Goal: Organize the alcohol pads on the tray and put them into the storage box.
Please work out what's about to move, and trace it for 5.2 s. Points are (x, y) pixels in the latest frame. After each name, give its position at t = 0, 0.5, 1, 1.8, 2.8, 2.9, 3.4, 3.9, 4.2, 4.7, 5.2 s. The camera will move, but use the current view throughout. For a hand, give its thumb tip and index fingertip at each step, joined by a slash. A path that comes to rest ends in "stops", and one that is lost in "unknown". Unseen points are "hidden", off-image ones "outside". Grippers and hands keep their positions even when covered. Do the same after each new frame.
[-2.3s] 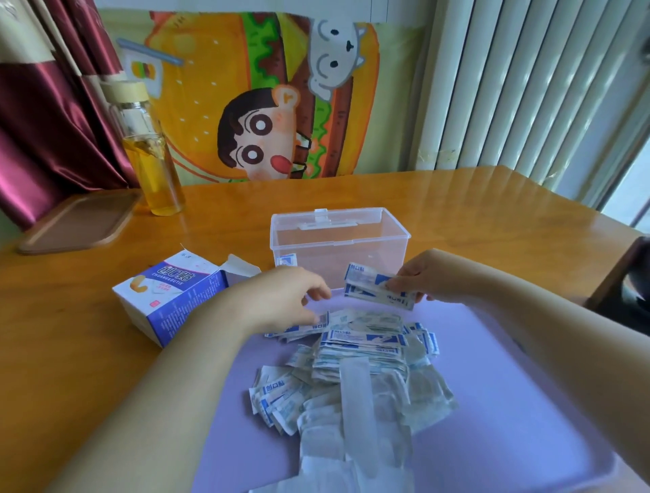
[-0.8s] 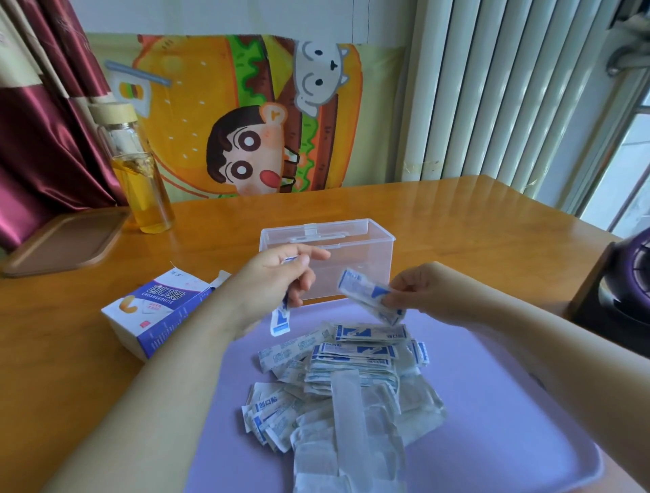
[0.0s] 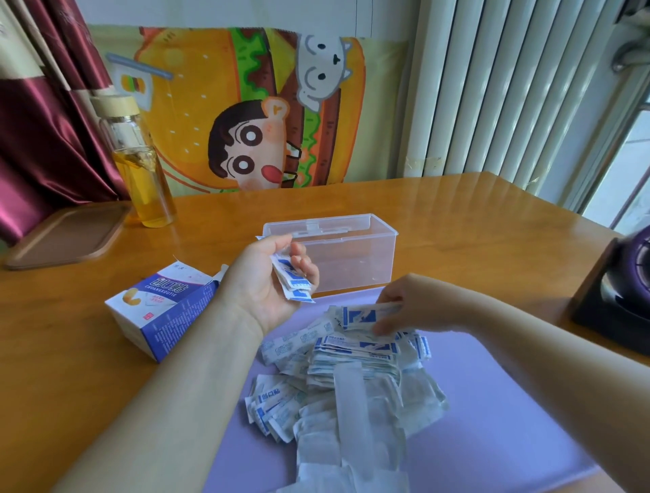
stack of blue-and-white pad packets: (290, 276) (301, 279) (326, 272) (293, 268) (333, 272) (333, 273) (320, 249) (271, 207) (279, 173) (280, 256) (277, 280)
left hand: (297, 236)/(302, 237) (321, 240)/(323, 235) (349, 252)/(356, 247) (304, 254)/(318, 226) (360, 271)/(366, 272) (362, 267)/(368, 269) (351, 262)/(367, 270) (298, 225)/(298, 236) (276, 229)/(273, 202) (259, 247)/(274, 246) (261, 250)/(275, 250)
right hand: (370, 331)/(377, 321) (376, 273)/(376, 288) (333, 286)/(327, 302) (318, 299)/(319, 250) (318, 325)/(303, 220) (319, 331)/(297, 218) (326, 229)/(313, 227) (278, 214)/(279, 218) (296, 173)/(288, 173) (293, 254)/(293, 258) (283, 268)/(290, 276)

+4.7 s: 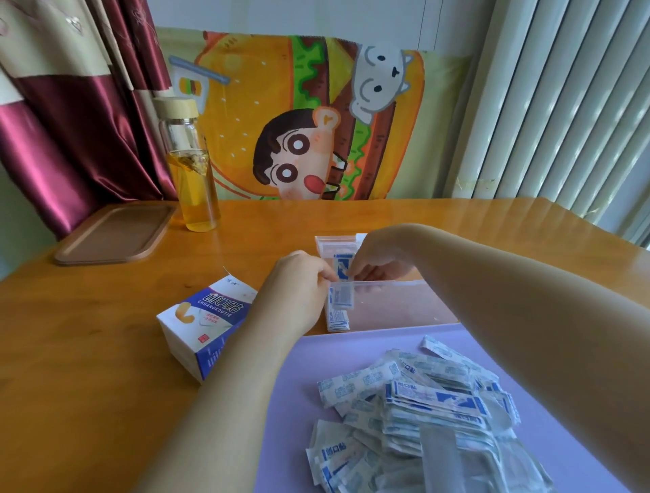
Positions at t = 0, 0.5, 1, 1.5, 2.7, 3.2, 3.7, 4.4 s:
stack of blue-and-white pad packets: (343, 282) (338, 308) (342, 304) stops
stack of pale patterned pad packets: hidden hidden hidden (440, 351) (440, 333) (450, 327) (425, 284) (420, 273)
left hand: (322, 269)/(335, 268) (322, 273)/(334, 273) (334, 277)/(339, 280) (362, 285)/(366, 278) (349, 362)/(362, 347) (353, 337)/(355, 343) (383, 277)/(413, 281) (402, 264)/(434, 253)
right hand: (350, 277)/(348, 281) (337, 292)/(344, 301) (376, 238)/(370, 245) (461, 369)/(452, 349) (444, 348)/(449, 347) (458, 340)/(458, 343) (430, 301)/(406, 298) (420, 281)/(404, 275)

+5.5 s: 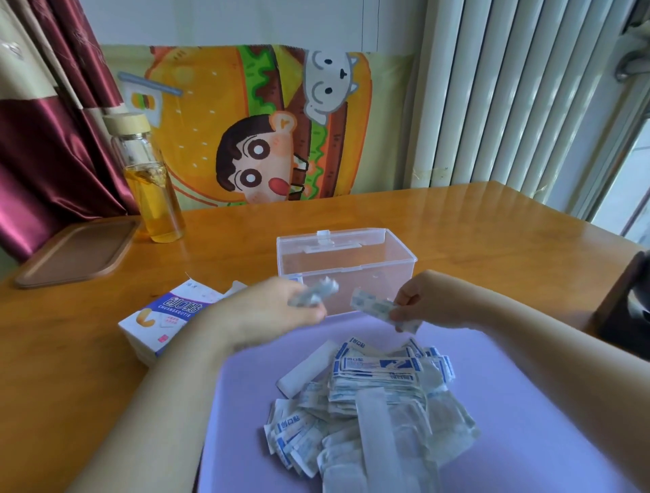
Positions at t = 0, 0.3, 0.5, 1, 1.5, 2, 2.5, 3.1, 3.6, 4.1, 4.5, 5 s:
stack of pale patterned pad packets: (313, 293) (309, 336) (314, 340) (319, 273) (284, 246) (319, 289) (358, 286) (351, 282) (346, 264) (316, 245) (298, 198) (327, 271)
left hand: (326, 309)/(318, 320) (319, 370)/(297, 355) (320, 371)/(299, 359) (321, 282)/(321, 288) (311, 221)/(314, 232) (343, 260)/(343, 261) (382, 291)/(400, 285) (373, 290)/(384, 283) (360, 281)/(374, 287) (328, 267)/(345, 265) (298, 233)/(298, 217) (278, 273)/(294, 267)
right hand: (388, 313)/(393, 325) (388, 305)/(390, 319) (386, 309)/(387, 322) (371, 275)/(367, 279) (363, 251)/(370, 248) (317, 354)/(320, 245) (340, 346)/(323, 270) (357, 281)/(323, 251) (352, 249)/(335, 226) (311, 257)/(312, 259) (300, 203)/(290, 199) (327, 271)/(334, 268)

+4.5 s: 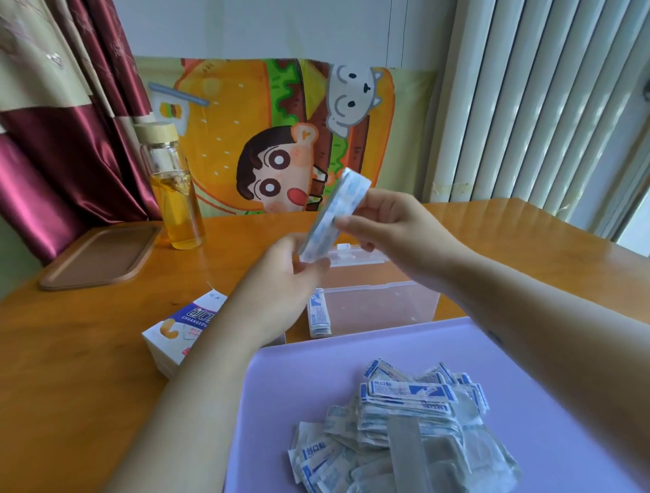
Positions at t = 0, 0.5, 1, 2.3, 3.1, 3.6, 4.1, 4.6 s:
stack of pale patterned pad packets: (334, 215) (350, 287) (340, 314) stops
stack of blue-and-white pad packets: (409, 391) (409, 391) (409, 391) (397, 379) (394, 352) (364, 333) (353, 335) (353, 349)
left hand: (330, 250)/(330, 233) (303, 288)/(319, 282) (302, 280)/(316, 285) (350, 299)/(361, 285) (352, 339)/(359, 323) (354, 324)/(369, 313) (345, 331)/(347, 336) (361, 342)/(373, 326)
right hand: (335, 220)/(326, 216) (350, 286)/(356, 284) (345, 307)/(347, 310) (388, 406)/(379, 372) (384, 379)/(400, 370) (351, 323)/(330, 330) (358, 313)/(352, 329) (354, 331)/(351, 339)

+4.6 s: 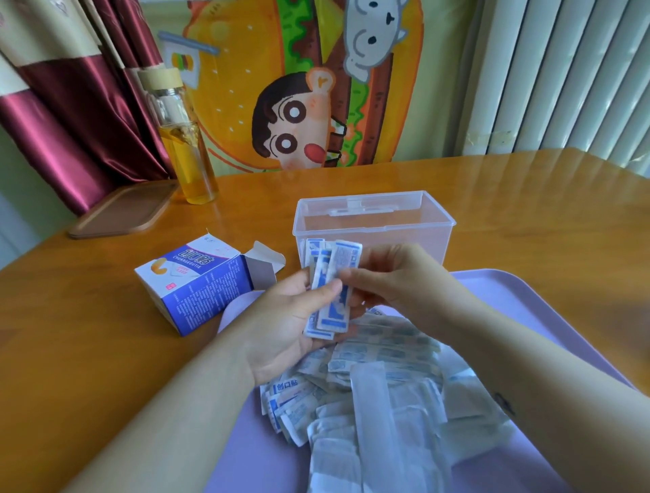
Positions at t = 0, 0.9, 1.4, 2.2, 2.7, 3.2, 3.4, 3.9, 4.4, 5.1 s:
stack of blue-and-white pad packets: (334, 290) (279, 280) (280, 279) (337, 283) (286, 278) (291, 281) (292, 282) (317, 278) (335, 308) (333, 268)
left hand: (344, 282)/(359, 266) (299, 257)/(312, 254) (300, 258)/(311, 256) (357, 279)/(367, 277) (306, 261)/(322, 256) (314, 264)/(331, 260) (314, 262)/(330, 259) (339, 272)/(351, 261) (361, 295)/(378, 291) (363, 281)/(360, 292)
right hand: (337, 271)/(334, 280) (377, 293)/(371, 272) (366, 310)/(392, 325) (347, 259)/(353, 268) (391, 332)/(390, 329) (405, 298)/(422, 308) (408, 260)/(418, 275) (331, 283)/(347, 307) (314, 377)/(289, 243) (338, 272)/(318, 224)

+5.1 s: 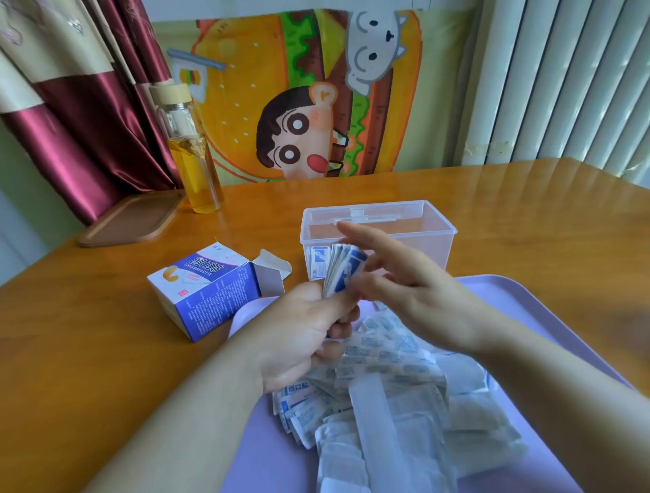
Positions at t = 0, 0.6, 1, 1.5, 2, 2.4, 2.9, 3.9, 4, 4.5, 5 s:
stack of blue-and-white pad packets: (342, 274) (337, 181) (359, 162) (366, 261) (361, 268) (364, 263) (364, 263) (364, 263) (364, 263) hidden hidden
small stack of pad packets: (411, 301) (411, 301) (411, 301) (411, 301) (411, 301) (411, 301) (411, 301) (409, 300) (408, 300) (371, 252) (360, 261)
left hand: (371, 286)/(368, 297) (341, 196)/(351, 214) (338, 205)/(338, 185) (323, 238)/(337, 244) (324, 240)/(336, 247) (331, 248)/(336, 229) (366, 295)/(378, 276) (377, 299)/(393, 293) (387, 301)/(398, 289) (369, 260)/(367, 256) (362, 259)/(380, 258)
right hand: (346, 278)/(327, 232) (338, 194)/(334, 196) (363, 155)/(357, 157) (368, 258)/(376, 264) (361, 262)/(370, 260) (370, 197)/(370, 202) (431, 318)/(424, 320) (427, 304)/(415, 292) (427, 301)/(415, 292) (388, 259)/(382, 259) (383, 264)/(383, 283)

